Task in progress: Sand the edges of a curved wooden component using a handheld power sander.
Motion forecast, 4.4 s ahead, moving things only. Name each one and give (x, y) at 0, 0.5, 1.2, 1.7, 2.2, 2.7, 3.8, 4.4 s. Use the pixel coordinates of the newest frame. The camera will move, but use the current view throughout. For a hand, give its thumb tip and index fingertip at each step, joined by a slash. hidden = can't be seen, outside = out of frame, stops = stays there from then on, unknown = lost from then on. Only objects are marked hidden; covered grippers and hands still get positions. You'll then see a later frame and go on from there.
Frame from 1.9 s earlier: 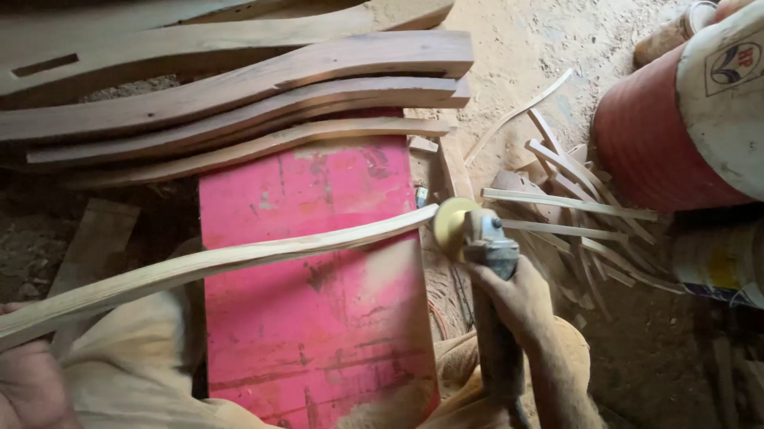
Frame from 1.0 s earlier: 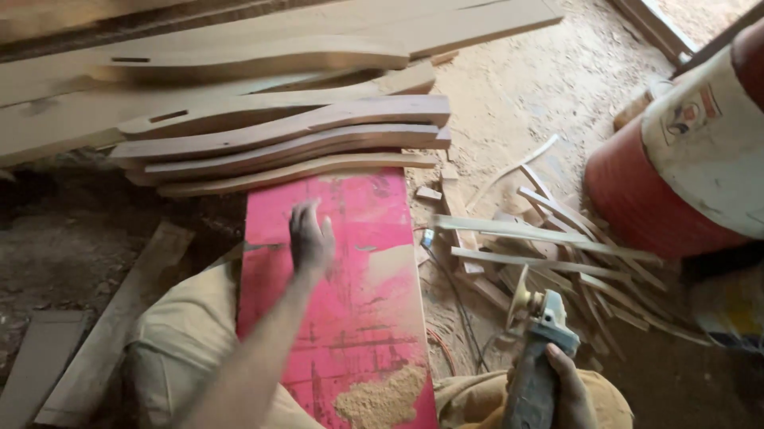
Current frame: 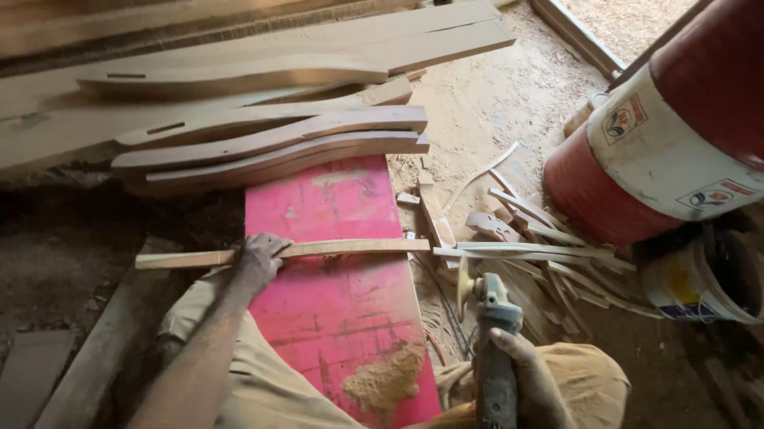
handheld angle grinder with yellow sanding disc: (495, 334) (444, 330) (434, 301) (421, 301) (407, 302) (462, 308) (444, 310) (424, 305)
left hand: (281, 261)/(289, 242) (302, 263)/(307, 249) (302, 270)/(306, 254) (309, 271)/(302, 255) (305, 273)/(299, 255) (311, 277)/(304, 253) (280, 286)/(281, 264) (283, 286)/(281, 264)
right hand: (498, 333)/(485, 337) (431, 326)/(436, 315) (422, 300)/(440, 297) (414, 306)/(434, 299) (394, 303)/(416, 288) (453, 303)/(457, 306) (432, 301)/(436, 299) (410, 305)/(424, 301)

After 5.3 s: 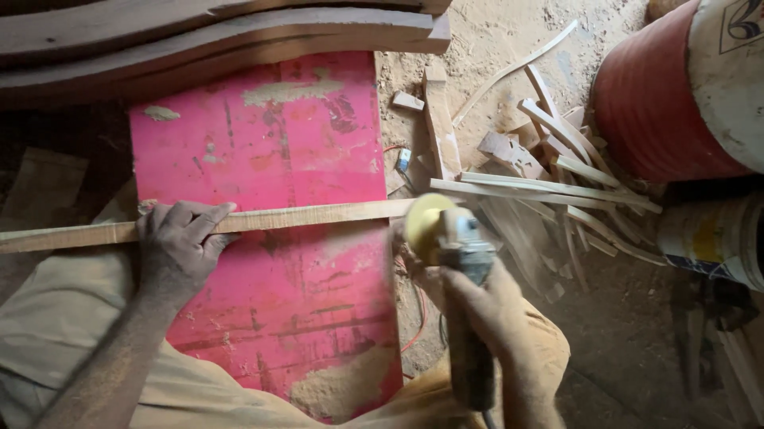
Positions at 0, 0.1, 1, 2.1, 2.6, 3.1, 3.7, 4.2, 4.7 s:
handheld angle grinder with yellow sanding disc: (464, 280) (437, 282) (446, 285) (383, 286) (434, 275) (388, 286) (467, 286) (316, 303) (407, 289)
left hand: (236, 238)/(231, 207) (236, 237)/(230, 207) (215, 243)/(217, 212) (201, 240)/(215, 211) (208, 242)/(212, 211) (202, 240)/(213, 211) (217, 249)/(209, 203) (202, 247)/(203, 214) (205, 249)/(208, 220)
right hand: (449, 272)/(461, 261) (420, 286)/(437, 264) (430, 277)/(444, 270) (361, 298)/(386, 281) (419, 272)/(430, 259) (369, 299)/(402, 284) (458, 275)/(462, 273) (289, 326)/(336, 286) (387, 285)/(399, 274)

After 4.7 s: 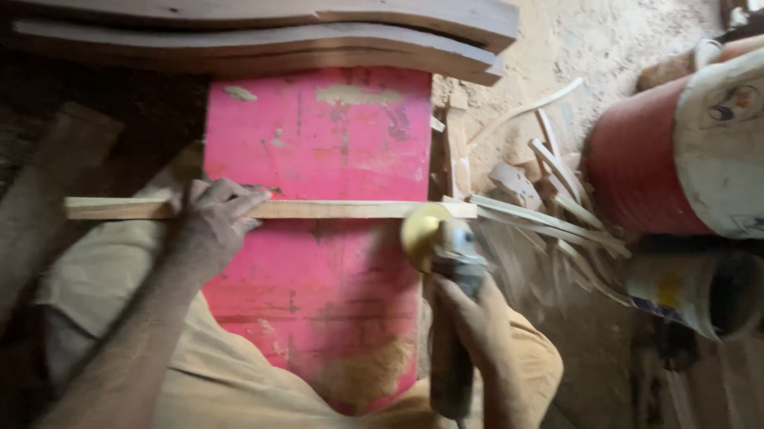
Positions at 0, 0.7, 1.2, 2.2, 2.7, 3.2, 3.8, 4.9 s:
handheld angle grinder with yellow sanding disc: (454, 286) (457, 283) (403, 287) (446, 295) (423, 294) (363, 285) (439, 290) (521, 305)
thin curved wooden strip: (272, 209) (262, 210) (268, 208) (303, 216) (292, 216) (293, 216) (292, 216) (270, 212)
left hand: (259, 227)/(268, 200) (254, 229)/(262, 200) (256, 227)/(263, 198) (229, 233)/(247, 208) (218, 226)/(241, 210) (220, 226)/(243, 208) (224, 231)/(241, 209) (161, 219)/(175, 207)
right hand: (440, 279)/(443, 272) (445, 281)/(452, 268) (382, 302)/(418, 274) (431, 299)/(454, 288) (400, 301)/(433, 295) (344, 305)/(385, 282) (427, 287)/(439, 279) (530, 299)/(509, 303)

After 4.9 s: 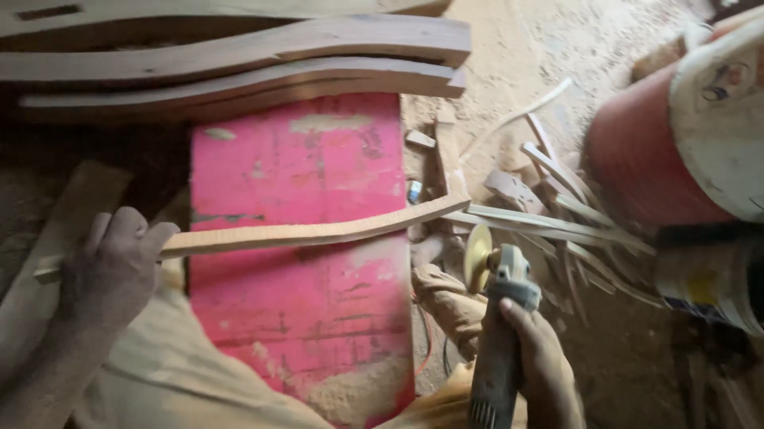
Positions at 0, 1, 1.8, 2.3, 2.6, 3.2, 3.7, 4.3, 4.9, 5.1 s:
handheld angle grinder with yellow sanding disc: (504, 310) (367, 302) (478, 257) (397, 288) (459, 262) (452, 252) (446, 257) (462, 252) (484, 268) (472, 269)
thin curved wooden strip: (257, 237) (226, 287) (221, 293) (222, 294) (224, 293) (232, 291) (226, 293) stops
left hand: (157, 250)/(169, 238) (216, 312)/(197, 283) (212, 318)/(198, 284) (211, 318)/(196, 285) (209, 321)/(197, 288) (210, 323)/(197, 290) (206, 322)/(191, 290) (209, 324)/(198, 288) (207, 329)/(193, 290) (190, 331)/(177, 294)
right hand: (510, 302)/(494, 309) (343, 320)/(373, 286) (458, 251)/(484, 253) (377, 300)/(409, 283) (443, 270)/(475, 263) (428, 257)/(464, 251) (432, 266)/(467, 259) (443, 256)/(472, 252) (466, 263)/(489, 261) (452, 269)/(482, 268)

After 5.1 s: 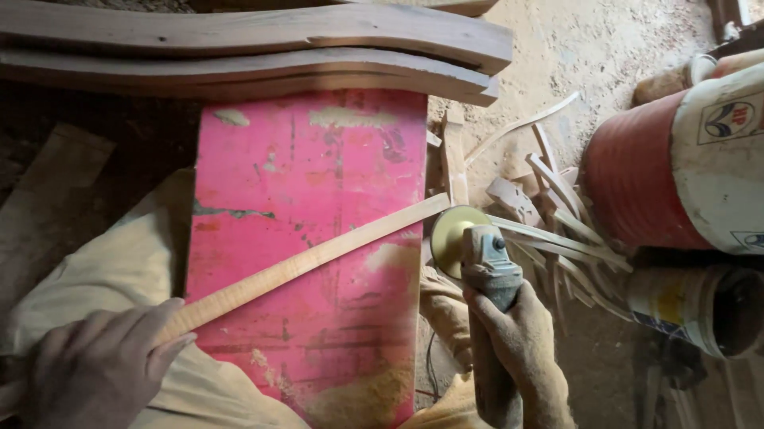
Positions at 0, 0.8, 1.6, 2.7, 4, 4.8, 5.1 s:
handheld angle grinder with yellow sanding disc: (491, 292) (461, 288) (415, 303) (358, 334) (405, 297) (432, 295) (339, 344)
thin curved wooden strip: (224, 299) (215, 307) (220, 305) (237, 296) stops
left hand: (185, 346)/(170, 302) (185, 345)/(174, 304) (181, 343)/(169, 308) (186, 348)/(164, 310) (185, 347)/(164, 311) (186, 352)/(167, 316) (181, 350)/(158, 318)
right hand: (473, 292)/(499, 290) (440, 297)/(473, 287) (401, 316)/(430, 288) (339, 360)/(351, 331) (378, 312)/(411, 290) (403, 305)/(443, 293) (319, 371)/(347, 331)

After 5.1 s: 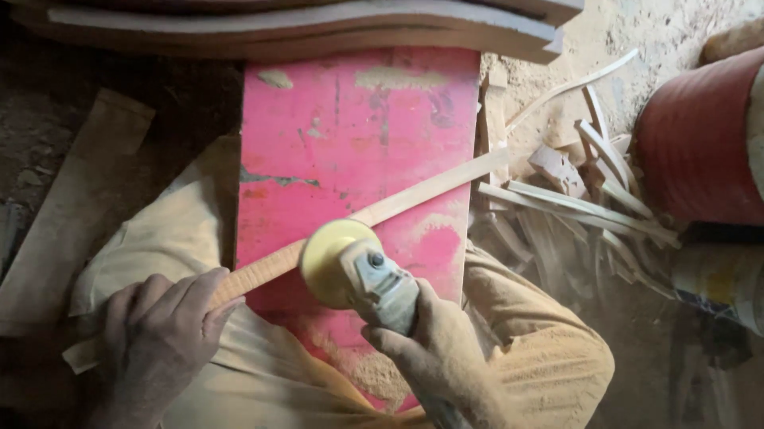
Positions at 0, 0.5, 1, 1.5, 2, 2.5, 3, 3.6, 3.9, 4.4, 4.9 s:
handheld angle grinder with yellow sanding disc: (392, 307) (490, 257) (480, 255) (581, 290) (576, 313) (562, 312) (561, 315) (450, 309) (438, 279) (466, 267) (514, 277)
thin curved wooden strip: (292, 256) (300, 252) (303, 248) (318, 238) (382, 102) (355, 184) (375, 182) (313, 233) (301, 229) (307, 227) (270, 200)
left hand: (237, 304)/(216, 273) (239, 304)/(220, 270) (238, 301)/(219, 267) (265, 271)/(243, 235) (387, 154)/(381, 164) (388, 182)/(391, 178) (234, 197)/(231, 185) (230, 285)/(211, 250) (223, 281)/(205, 241) (216, 277)/(209, 235) (197, 230)/(198, 189)
right hand: (373, 332)/(399, 295) (474, 261)/(511, 257) (466, 276)/(499, 253) (591, 281)/(572, 269) (607, 301)/(559, 295) (587, 311)/(540, 301) (584, 318)/(536, 304) (422, 334)/(458, 296) (415, 299)/(456, 281) (444, 281)/(473, 264) (494, 292)/(507, 270)

